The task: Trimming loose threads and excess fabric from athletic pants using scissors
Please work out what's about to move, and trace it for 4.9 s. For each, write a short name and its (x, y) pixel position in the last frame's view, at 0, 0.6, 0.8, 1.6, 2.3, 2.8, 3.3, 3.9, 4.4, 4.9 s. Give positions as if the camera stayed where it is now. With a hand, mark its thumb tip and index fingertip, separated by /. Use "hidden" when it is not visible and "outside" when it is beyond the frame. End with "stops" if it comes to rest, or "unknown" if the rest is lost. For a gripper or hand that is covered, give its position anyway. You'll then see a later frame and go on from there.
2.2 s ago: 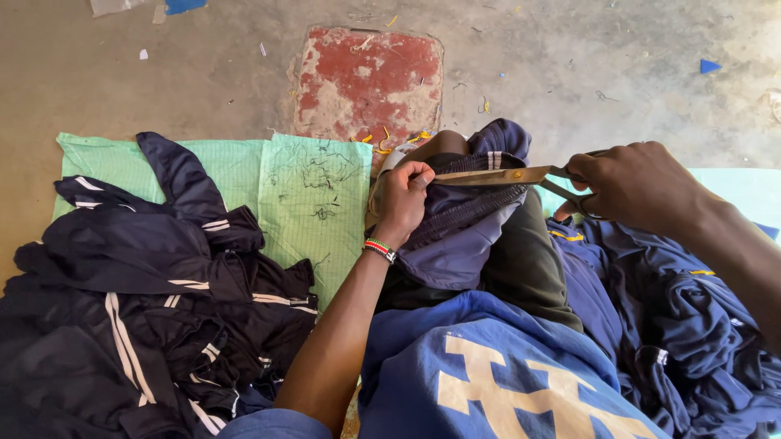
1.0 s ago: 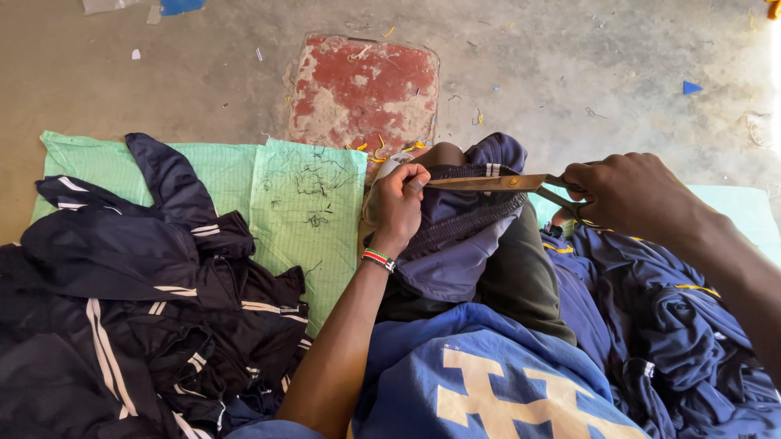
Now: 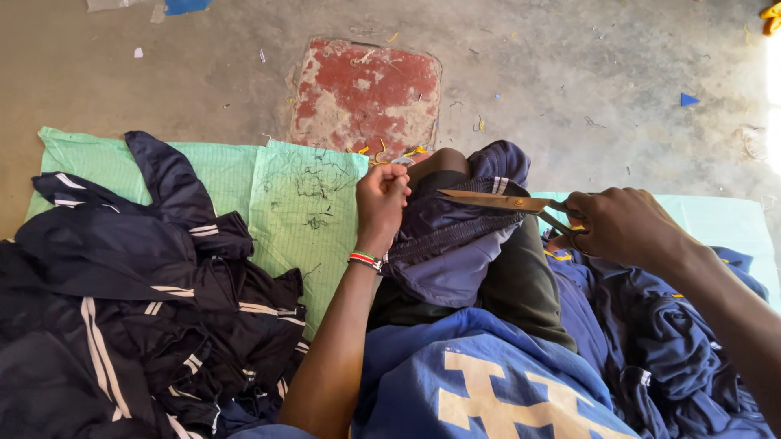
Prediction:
large metal tailor scissors: (521, 204) (507, 199) (499, 198) (511, 194) (514, 191) (506, 143) (542, 113) (547, 146) (541, 148) (535, 151)
navy track pants with white stripes: (454, 237) (450, 238) (452, 238) (447, 232) (450, 226) (449, 229) (450, 227) (469, 214) (479, 218) (466, 214)
left hand: (404, 182)/(405, 173) (414, 190)/(418, 191) (414, 193)/(420, 193) (364, 186)/(366, 186) (413, 230)/(416, 233) (369, 195)/(367, 203) (393, 203)/(393, 200) (431, 198)/(431, 183) (484, 197)/(485, 197) (432, 151)/(440, 153)
right hand: (557, 245)/(584, 225) (544, 243)/(574, 223) (540, 235)/(563, 214) (548, 236)/(578, 227) (558, 229)/(573, 221) (510, 200)/(549, 200) (542, 172)/(554, 165) (549, 200)/(553, 197) (541, 203)/(549, 198) (542, 206)/(548, 198)

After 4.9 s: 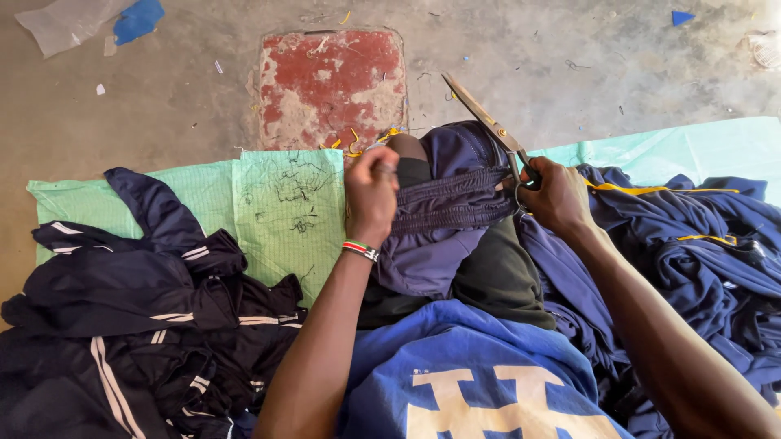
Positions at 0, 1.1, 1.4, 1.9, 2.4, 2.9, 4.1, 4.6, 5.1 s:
large metal tailor scissors: (502, 134) (543, 166) (545, 189) (539, 189) (527, 198) (509, 196) (501, 193) (521, 181) (517, 197)
navy track pants with white stripes: (445, 210) (463, 212) (458, 218) (459, 218) (447, 222) stops
left hand: (390, 159)/(398, 160) (446, 173)/(451, 176) (443, 164)/(445, 168) (436, 164)/(440, 169) (362, 160)/(362, 136) (413, 202)/(416, 184) (410, 204)/(405, 173) (407, 201)/(413, 185) (412, 183)/(418, 185)
right hand: (519, 190)/(524, 181) (561, 221)/(602, 216) (579, 237)/(609, 216) (581, 230)/(599, 202) (567, 238)/(583, 213) (546, 236)/(566, 207) (535, 236)/(560, 212) (565, 224)/(576, 210) (565, 230)/(571, 212)

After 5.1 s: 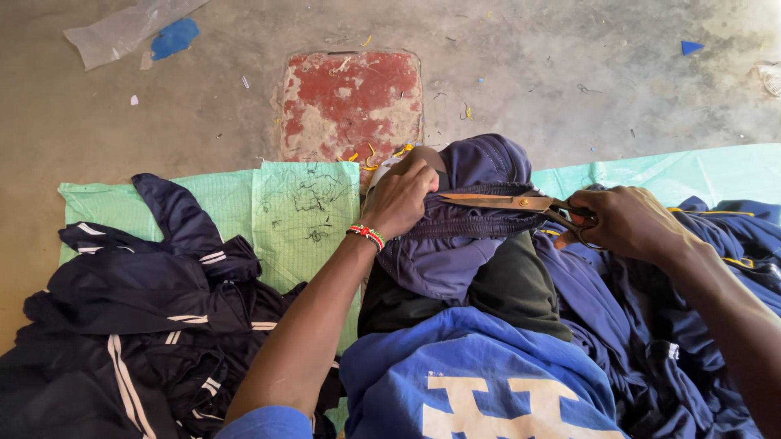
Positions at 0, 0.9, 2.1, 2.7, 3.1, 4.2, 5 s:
large metal tailor scissors: (524, 202) (508, 207) (522, 199) (522, 197) (514, 194) (747, 14) (637, 276)
navy track pants with white stripes: (456, 224) (454, 226) (456, 225) (458, 224) (460, 225) (516, 169) (556, 227)
left hand: (420, 188)/(426, 189) (418, 187)/(424, 186) (420, 182)/(423, 186) (421, 182)/(426, 183) (423, 182)/(429, 184) (442, 105)/(450, 98) (460, 246)/(490, 230)
right hand: (570, 236)/(577, 218) (543, 253)/(562, 234) (571, 234)/(581, 218) (567, 232)/(575, 217) (561, 225)/(560, 209) (719, 97)/(724, 84) (625, 340)/(632, 324)

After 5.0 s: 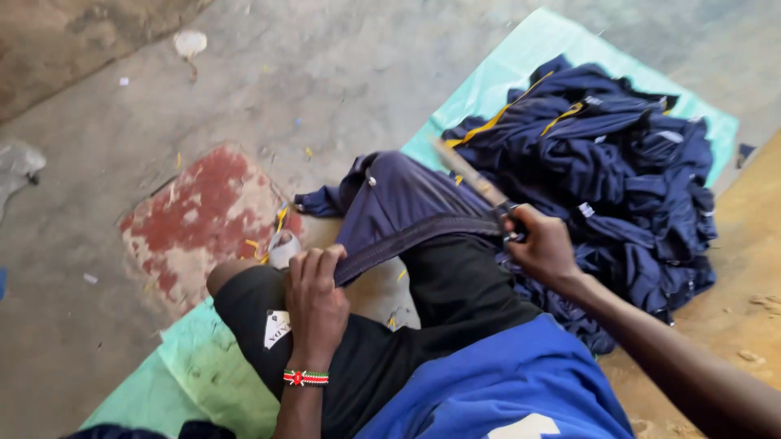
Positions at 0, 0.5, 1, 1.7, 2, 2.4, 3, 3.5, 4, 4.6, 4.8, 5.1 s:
large metal tailor scissors: (486, 189) (471, 191) (484, 178) (502, 176) (521, 190) (529, 187) (520, 184) (518, 165) (514, 160) (497, 174) (495, 180) (493, 182)
navy track pants with white stripes: (397, 205) (394, 201) (393, 181) (390, 186) (382, 184) (389, 192) (373, 180) (375, 180) stops
left hand: (333, 286)/(343, 254) (373, 276)/(360, 239) (441, 231)/(427, 205) (412, 219)/(413, 222) (402, 213)/(405, 212) (344, 208)/(343, 203) (410, 218)/(405, 202) (408, 217)/(404, 207) (404, 216)/(406, 218) (395, 215)/(397, 216) stops
right hand: (516, 244)/(510, 228) (488, 241)/(501, 230) (511, 230)/(514, 214) (522, 224)/(552, 215) (560, 229)/(580, 214) (565, 232)/(595, 221) (588, 214)/(597, 210) (579, 190)/(593, 163) (590, 178)/(597, 144) (566, 178)/(576, 156) (569, 186)/(580, 172) (558, 198)/(580, 175)

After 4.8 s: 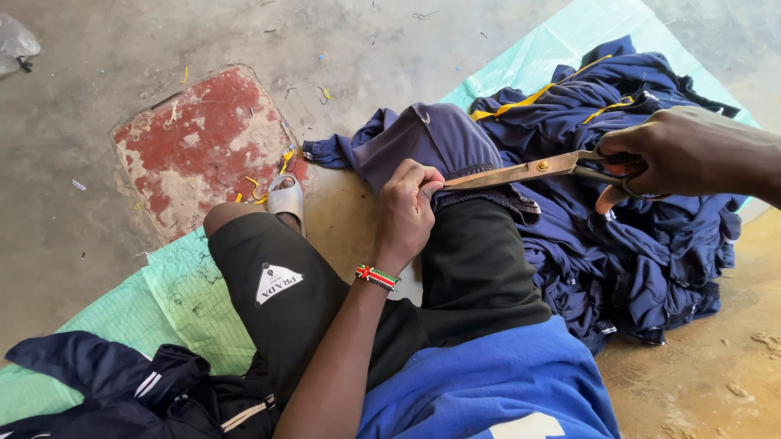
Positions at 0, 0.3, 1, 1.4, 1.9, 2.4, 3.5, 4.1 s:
large metal tailor scissors: (543, 167) (541, 168) (530, 145) (532, 133) (542, 133) (537, 140) (518, 140) (511, 137)
navy track pants with white stripes: (427, 146) (428, 147) (448, 152) (465, 149) (473, 146) (468, 149) (451, 145) (439, 147)
left hand: (436, 184)/(439, 186) (437, 183)/(441, 186) (416, 196)/(426, 153) (417, 194)/(428, 188) (425, 204)/(428, 204) (421, 205)/(434, 193) (473, 174)/(471, 183) (474, 191)/(470, 177)
right hand: (622, 188)/(639, 175) (608, 198)/(640, 178) (533, 215)/(553, 198) (536, 200)/(551, 191) (543, 198)/(560, 192) (532, 205)/(553, 207) (512, 204)/(530, 205) (515, 202)/(531, 194)

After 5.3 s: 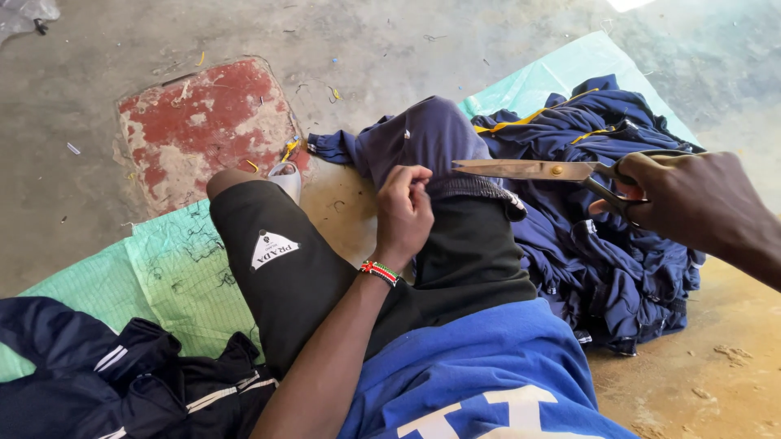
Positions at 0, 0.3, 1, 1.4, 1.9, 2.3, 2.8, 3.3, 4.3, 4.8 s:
large metal tailor scissors: (556, 171) (559, 176) (552, 177) (542, 175) (533, 178) (538, 182) (530, 156) (487, 138) (504, 87) (491, 45)
navy track pants with white stripes: (425, 146) (423, 145) (427, 143) (426, 143) (430, 145) (429, 140) (437, 140) (436, 138) (462, 173) (431, 154)
left hand: (418, 190)/(429, 178) (448, 185)/(451, 188) (441, 180)/(446, 180) (436, 184)/(442, 185) (431, 187)/(439, 188) (432, 177)/(437, 178) (409, 163)/(415, 164) (421, 204)/(418, 166) (442, 152)/(450, 132) (405, 141)/(402, 142)
right hand: (604, 217)/(640, 184) (605, 220)/(645, 188) (603, 218)/(635, 183) (587, 221)/(622, 184) (587, 211)/(609, 190) (581, 234)/(631, 198) (594, 187)/(613, 180) (518, 196)/(529, 184) (517, 135)/(526, 140) (461, 107)/(472, 107)

